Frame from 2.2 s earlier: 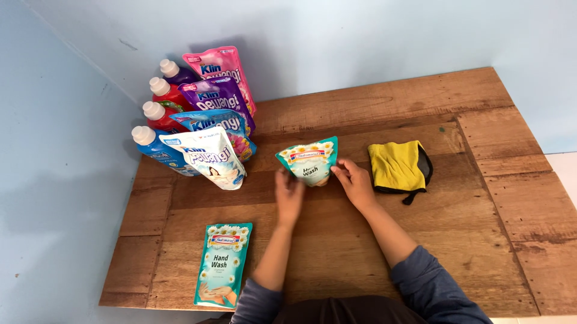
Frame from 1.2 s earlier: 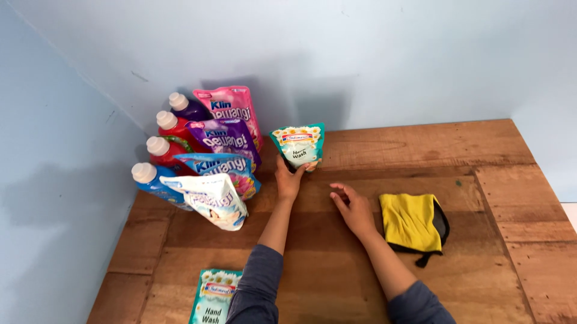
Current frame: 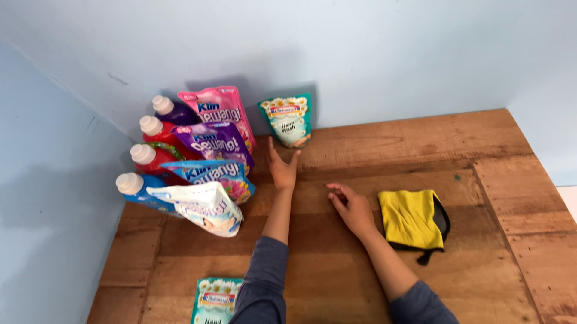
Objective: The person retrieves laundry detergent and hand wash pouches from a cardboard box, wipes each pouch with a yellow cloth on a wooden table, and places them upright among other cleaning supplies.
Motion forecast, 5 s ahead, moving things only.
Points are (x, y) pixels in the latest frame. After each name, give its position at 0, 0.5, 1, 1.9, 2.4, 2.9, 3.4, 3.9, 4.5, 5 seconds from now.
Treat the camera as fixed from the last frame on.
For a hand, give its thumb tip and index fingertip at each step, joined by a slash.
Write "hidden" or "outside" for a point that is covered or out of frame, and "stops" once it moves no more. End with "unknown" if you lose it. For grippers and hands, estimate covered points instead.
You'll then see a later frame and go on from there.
teal hand wash pouch: (215, 308) (215, 308) (222, 295) (296, 257) (322, 220) (322, 210) (319, 219) (320, 228) (320, 233) (322, 234)
yellow cloth with dark edging: (413, 221) (413, 221) (413, 221) (406, 208) (394, 213) (312, 253) (314, 256) (311, 223) (316, 220) (318, 218)
left hand: (300, 152)/(269, 137) (298, 263)/(291, 235) (202, 298)/(196, 290) (276, 256)/(274, 253) (306, 216)/(297, 207) (305, 217)/(301, 201) (290, 214)/(287, 199) (269, 210)/(274, 202) (291, 215)/(295, 201) (291, 216)/(294, 198)
right hand: (331, 196)/(330, 185) (332, 206)/(325, 202) (320, 236)/(322, 212) (376, 219)/(394, 199) (373, 222)/(390, 215) (312, 276)/(307, 255) (309, 281)/(303, 265) (304, 245)/(306, 236) (310, 241)/(309, 229) (309, 235)/(306, 223)

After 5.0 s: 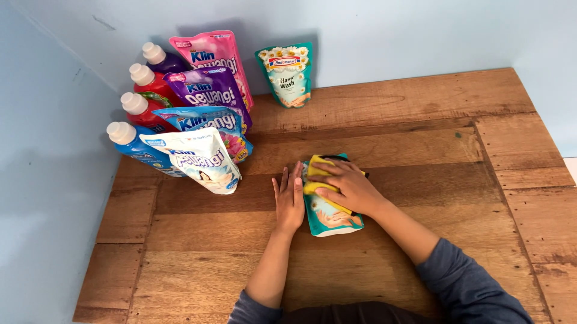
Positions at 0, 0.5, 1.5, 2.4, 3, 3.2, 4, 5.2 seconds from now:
yellow cloth with dark edging: (327, 180) (324, 179) (337, 171) (338, 173) (322, 194) (338, 172) (339, 174) (323, 218)
right hand: (317, 197)/(313, 186) (317, 201)/(310, 193) (323, 192)/(317, 178) (323, 187)/(319, 179) (317, 212)/(311, 206) (325, 190)/(319, 184) (323, 191)/(315, 182) (313, 240)/(313, 234)

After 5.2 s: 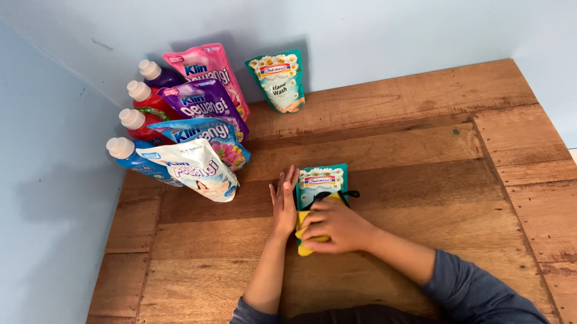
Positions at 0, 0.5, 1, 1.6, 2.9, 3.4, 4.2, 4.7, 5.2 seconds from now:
teal hand wash pouch: (323, 193) (323, 206) (324, 206) (319, 202) (314, 231) (327, 205) (321, 210) (317, 209) (314, 208)
yellow cloth with dark edging: (316, 221) (335, 176) (318, 206) (313, 228) (425, 170) (424, 170) (336, 202) (329, 201) (322, 178)
left hand: (288, 185)/(298, 169) (288, 185)/(297, 169) (287, 184)/(299, 169) (289, 184)/(294, 167) (296, 191)/(295, 200) (341, 179)/(337, 183) (303, 200)/(305, 186) (303, 202)/(304, 186) (279, 190)/(279, 180)
right hand: (308, 243)/(308, 238) (319, 193)/(315, 183) (306, 227)/(304, 221) (305, 256)/(304, 247) (399, 174)/(406, 160) (398, 174)/(405, 161) (322, 208)/(318, 201) (321, 209)/(320, 204) (301, 193)/(306, 188)

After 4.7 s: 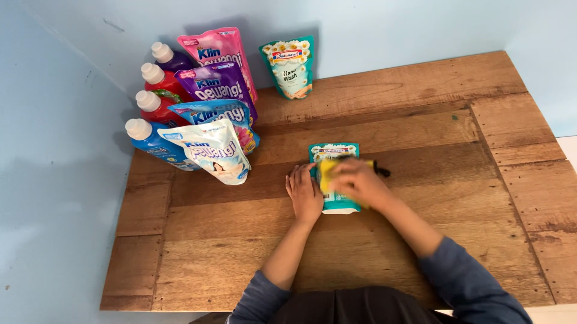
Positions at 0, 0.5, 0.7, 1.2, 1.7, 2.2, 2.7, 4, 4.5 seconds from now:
yellow cloth with dark edging: (340, 176) (332, 155) (326, 184) (333, 148) (337, 195) (337, 147) (355, 180) (365, 187) (330, 199)
left hand: (312, 179)/(313, 164) (289, 169)/(289, 159) (290, 169)/(290, 159) (303, 169)/(303, 159) (306, 169)/(310, 158) (313, 173)/(310, 156) (314, 174)/(309, 155) (315, 172)/(311, 155) (302, 168)/(308, 153)
right hand: (333, 183)/(331, 179) (312, 169)/(316, 165) (317, 206)/(320, 199) (312, 161)/(317, 159) (324, 223)/(321, 213) (315, 159)/(316, 152) (344, 197)/(336, 186) (357, 200)/(349, 192) (318, 220)/(321, 217)

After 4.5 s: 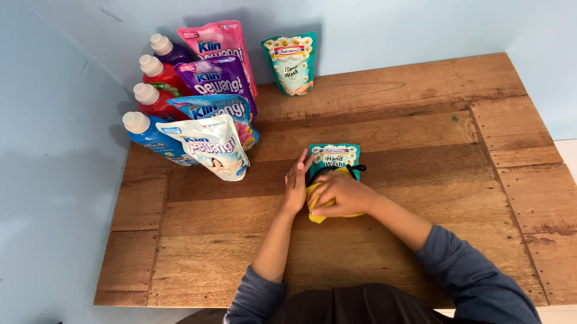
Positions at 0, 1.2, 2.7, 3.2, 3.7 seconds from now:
teal hand wash pouch: (334, 168) (334, 178) (334, 177) (316, 123) (300, 85)
yellow cloth with dark edging: (328, 194) (371, 147) (405, 151) stops
left hand: (301, 164)/(306, 149) (309, 169)/(302, 168) (325, 186)/(323, 179) (308, 135)/(293, 117) (295, 103)/(278, 88)
right hand: (316, 216)/(318, 213) (347, 155)/(347, 145) (345, 177)/(337, 166) (326, 127)/(324, 118) (312, 93)/(311, 83)

